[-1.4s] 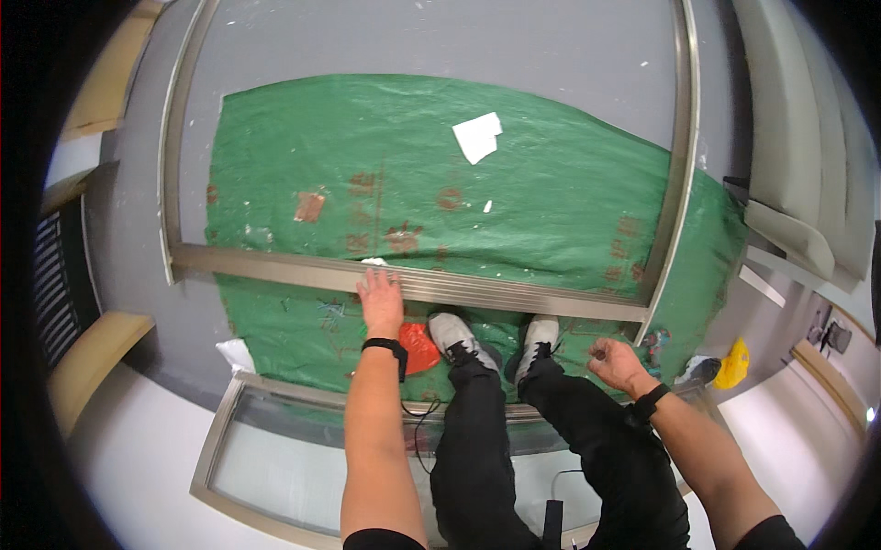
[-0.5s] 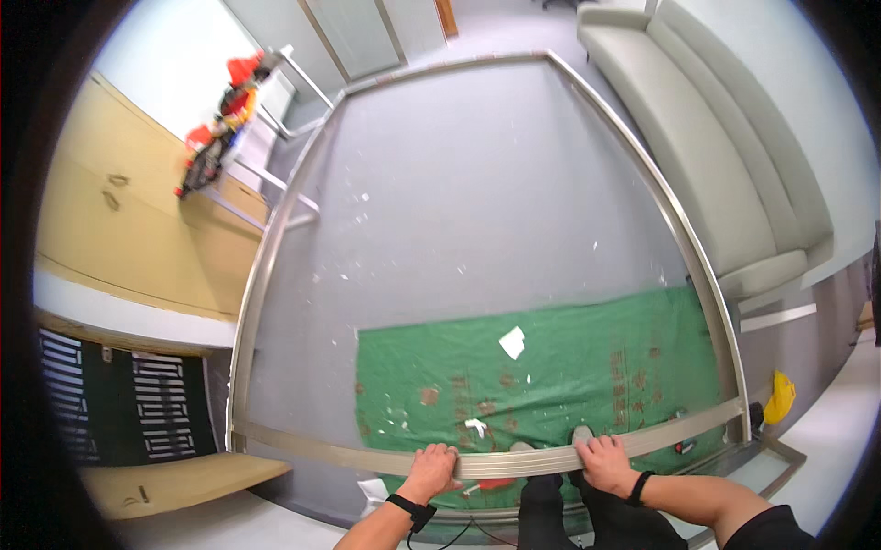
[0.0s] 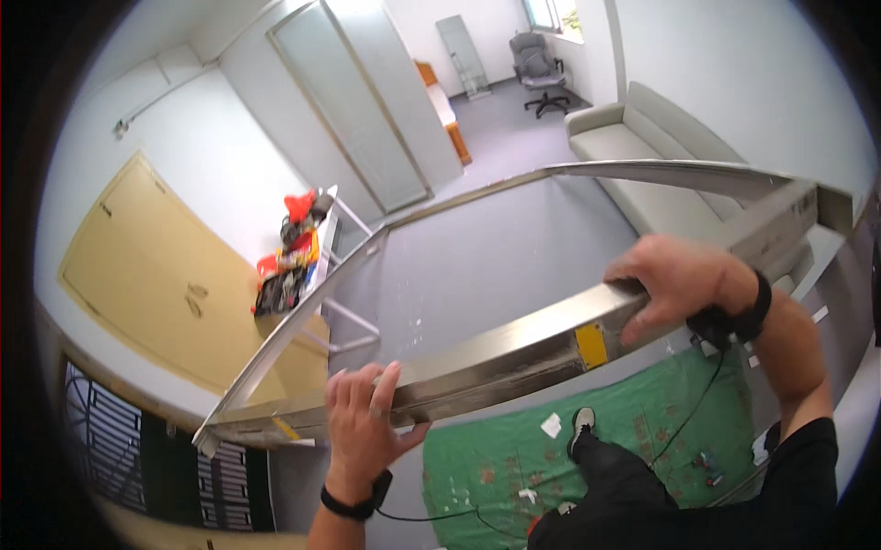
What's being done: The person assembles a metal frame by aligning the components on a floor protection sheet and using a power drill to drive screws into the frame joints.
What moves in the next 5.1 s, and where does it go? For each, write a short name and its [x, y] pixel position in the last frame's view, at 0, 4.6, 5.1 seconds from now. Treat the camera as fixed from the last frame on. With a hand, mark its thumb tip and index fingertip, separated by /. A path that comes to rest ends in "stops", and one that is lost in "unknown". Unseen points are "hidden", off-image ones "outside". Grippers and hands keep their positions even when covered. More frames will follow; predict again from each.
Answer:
large rectangular metal door frame: [509, 360] [375, 156] [526, 3]
left hand: [430, 430]/[409, 380] [287, 147]/[270, 155] unknown

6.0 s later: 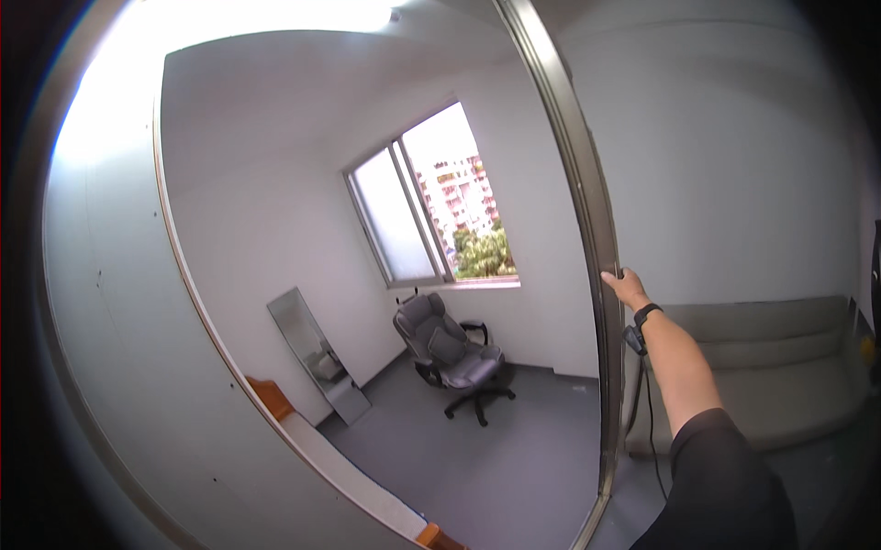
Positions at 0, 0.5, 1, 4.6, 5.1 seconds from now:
large rectangular metal door frame: [604, 275] [558, 324] [655, 371] [725, 283] [682, 271]
right hand: [605, 274]/[614, 272] [626, 260]/[640, 268] [703, 235]/[715, 251] [731, 255]/[736, 267] [686, 265]/[693, 273]

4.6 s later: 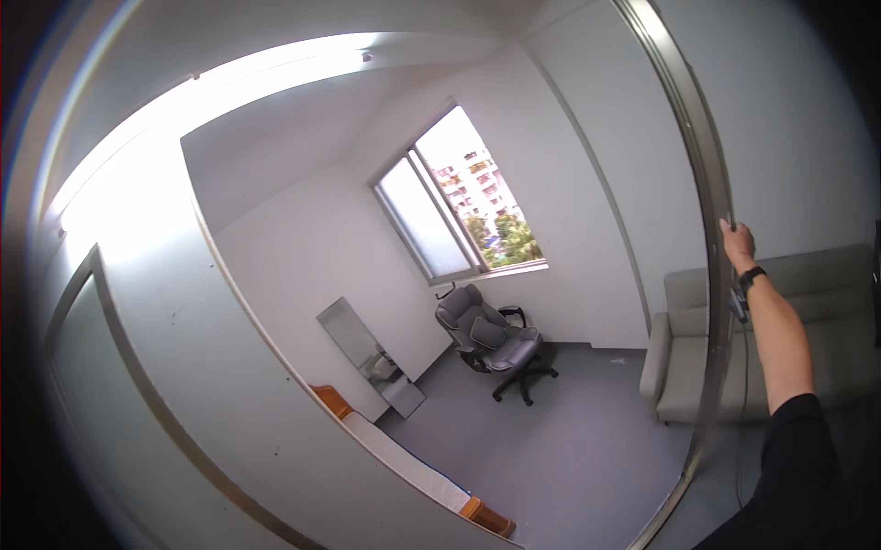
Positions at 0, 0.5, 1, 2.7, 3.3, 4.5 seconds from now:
large rectangular metal door frame: [717, 247] [672, 240] [586, 243] [563, 226] [531, 224] [586, 450]
right hand: [723, 217]/[733, 228] [677, 233]/[688, 240] [661, 247]/[666, 239] [589, 269]/[594, 261] [578, 284]/[578, 272] [837, 437]/[839, 439]

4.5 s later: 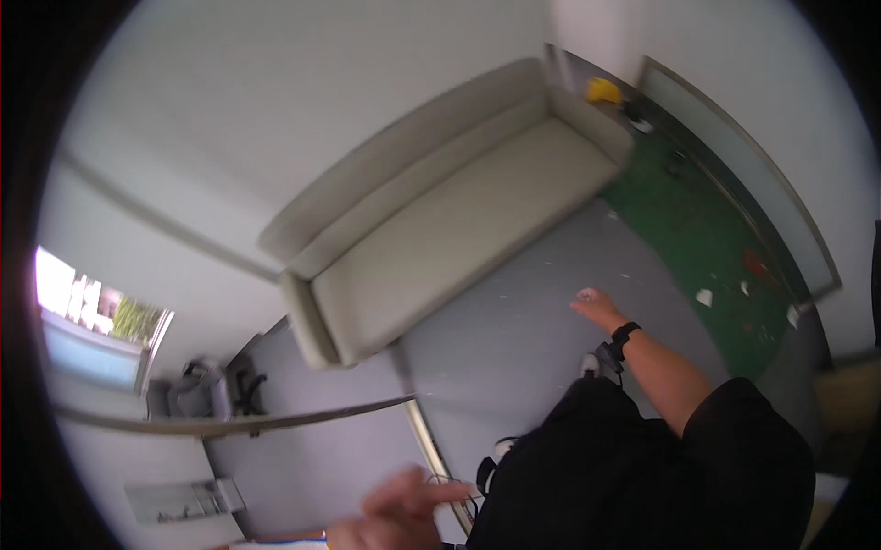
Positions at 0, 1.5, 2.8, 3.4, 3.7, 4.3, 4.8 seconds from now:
teal and red cordless drill: [677, 165] [677, 165] [677, 165] [677, 165] [675, 182] [681, 109] [703, 92]
left hand: outside [672, 147]/[669, 146] [678, 151]/[675, 146] [671, 140]/[669, 138] [676, 144]/[675, 144] [683, 127]/[682, 130] [690, 119]/[689, 119]
right hand: [574, 303]/[581, 296] [749, 236]/[750, 240] [681, 175]/[682, 176] [668, 163]/[665, 162] [674, 182]/[673, 179] [686, 115]/[682, 110] [712, 100]/[700, 103]

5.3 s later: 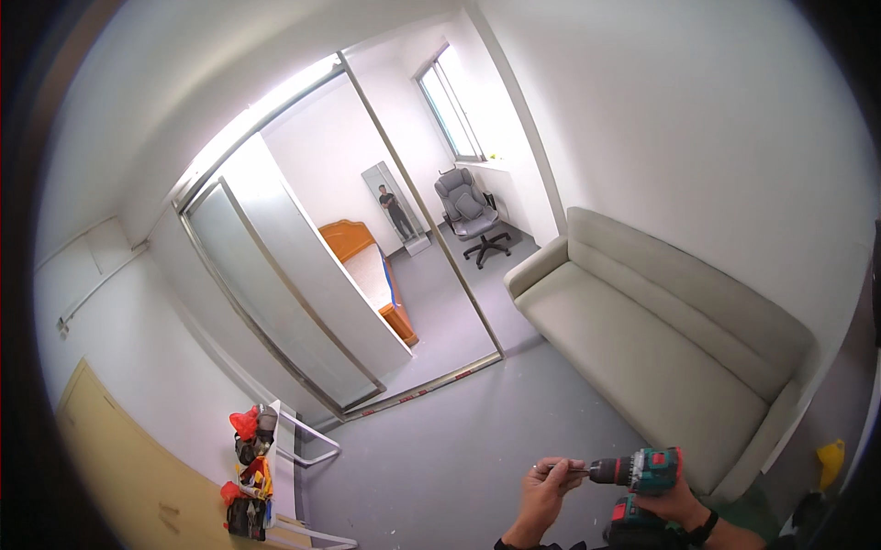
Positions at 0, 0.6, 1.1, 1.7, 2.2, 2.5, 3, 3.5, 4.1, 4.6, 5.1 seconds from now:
large rectangular metal door frame: [427, 220] [427, 220] [427, 220] [427, 220] [427, 220] [406, 212] [407, 218] [413, 222] [393, 216] [358, 202] [340, 191]
teal and red cordless drill: [644, 481] [537, 321] [523, 267] [505, 234] [511, 212] [513, 202] [522, 195] [534, 181] [506, 151] [483, 146] [456, 105]
small silver screw: hidden hidden [480, 260] [490, 230] [495, 212] [498, 204] [511, 194] [520, 183] [485, 165] [460, 159] hidden
left hand: [560, 461]/[568, 461] [471, 323]/[476, 326] [473, 258]/[479, 258] [468, 231]/[471, 232] [443, 202]/[435, 206] [410, 184]/[396, 188] [408, 187]/[401, 191] [410, 189]/[399, 192] [401, 202]/[396, 206] [417, 205]/[410, 209] [415, 209]/[409, 215]
right hand: [638, 499]/[638, 479] [545, 336]/[539, 325] [524, 274]/[522, 266] [507, 237]/[505, 229] [508, 221]/[505, 215] [511, 209]/[511, 206] [519, 201]/[521, 198] [531, 190]/[531, 185] [507, 157]/[505, 156] [488, 154]/[484, 151] [459, 114]/[456, 113]

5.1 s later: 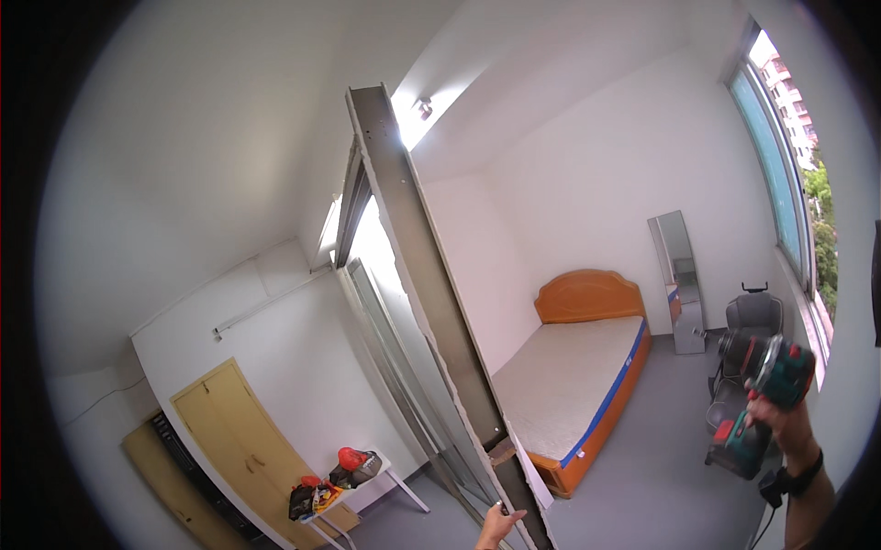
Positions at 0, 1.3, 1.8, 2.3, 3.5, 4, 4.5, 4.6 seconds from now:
large rectangular metal door frame: [468, 378] [494, 381] stops
teal and red cordless drill: [764, 385] [834, 398] [808, 430] [744, 504] [684, 540] [741, 505] [764, 488] [778, 483]
black-framed eyeglasses: hidden hidden [702, 472] outside hidden hidden outside hidden
right hand: [756, 410]/[756, 388] [823, 416]/[821, 396] [801, 443]/[800, 425] [735, 530]/[731, 514] outside/[662, 549] [722, 531]/[723, 513] [754, 517]/[743, 508] [768, 512]/[758, 497]

